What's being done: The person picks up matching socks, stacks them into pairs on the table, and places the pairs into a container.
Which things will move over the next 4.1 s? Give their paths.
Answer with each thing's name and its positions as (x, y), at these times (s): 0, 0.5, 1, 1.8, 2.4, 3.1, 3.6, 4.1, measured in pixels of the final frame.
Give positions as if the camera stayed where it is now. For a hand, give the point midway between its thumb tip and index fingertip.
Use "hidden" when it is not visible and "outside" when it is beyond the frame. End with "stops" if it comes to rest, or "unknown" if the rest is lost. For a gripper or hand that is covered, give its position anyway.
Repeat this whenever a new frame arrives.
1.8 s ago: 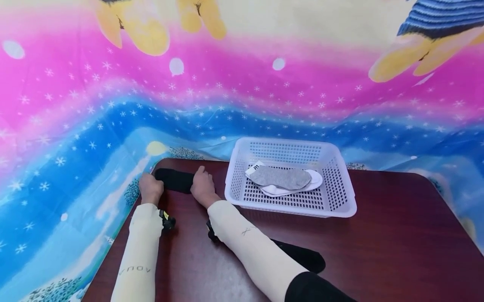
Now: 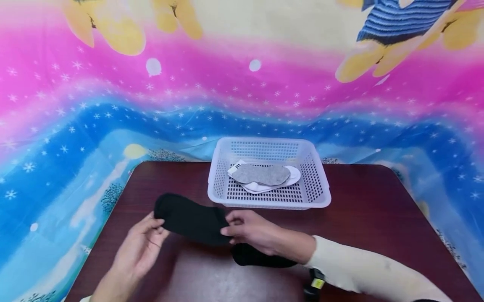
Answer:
black ankle sock: (193, 221) (255, 263) (272, 281) (272, 287) (277, 286) (276, 286) (275, 286) (282, 291)
left hand: (165, 212) (227, 258) (245, 282) (240, 284) (257, 296) (248, 300) (246, 300) (251, 291)
right hand: (225, 230) (285, 264) (302, 287) (307, 289) outside outside outside (317, 287)

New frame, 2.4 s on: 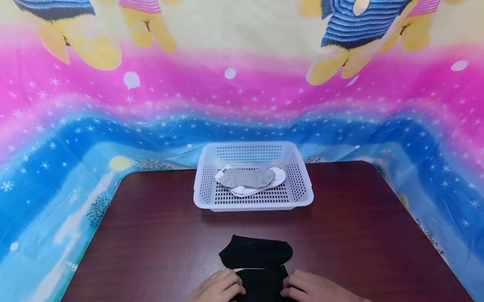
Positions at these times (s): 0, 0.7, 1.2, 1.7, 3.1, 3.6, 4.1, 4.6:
black ankle sock: (262, 284) (262, 285) (261, 285) (267, 288) (262, 285) (261, 288) (268, 288) (278, 287)
left hand: (245, 297) (237, 301) (235, 301) (238, 292) (236, 284) (232, 286) (254, 289) (279, 294)
right hand: outside outside outside (302, 283) (295, 274) (294, 277) (292, 282) (292, 277)

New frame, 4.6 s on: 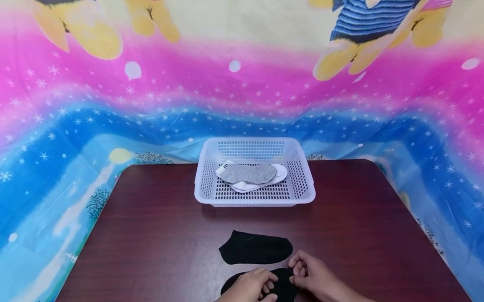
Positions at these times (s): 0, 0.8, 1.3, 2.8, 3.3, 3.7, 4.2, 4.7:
black ankle sock: (278, 284) (269, 280) (263, 279) (260, 285) (262, 292) (260, 285) (261, 285) (258, 278)
left hand: (280, 291) (273, 272) (249, 264) unknown
right hand: (292, 275) (285, 270) (287, 289) outside (291, 299) (293, 279) (291, 280) (291, 268)

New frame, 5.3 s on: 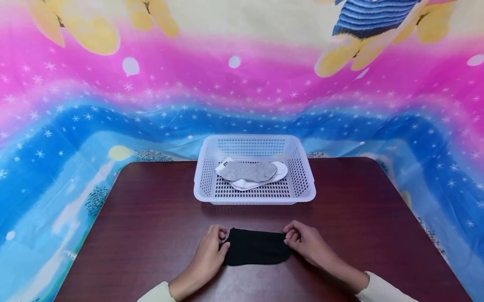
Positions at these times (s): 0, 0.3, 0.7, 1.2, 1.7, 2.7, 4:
black ankle sock: (256, 248) (257, 249) (256, 249) (256, 236) (256, 225) (252, 188) (250, 159)
black ankle sock: hidden hidden hidden (256, 234) (256, 222) (252, 187) (250, 158)
left hand: (230, 239) (231, 241) (232, 244) (230, 231) (228, 216) (224, 182) (228, 153)
right hand: (288, 239) (285, 241) (286, 244) (289, 235) (292, 220) (288, 185) (277, 150)

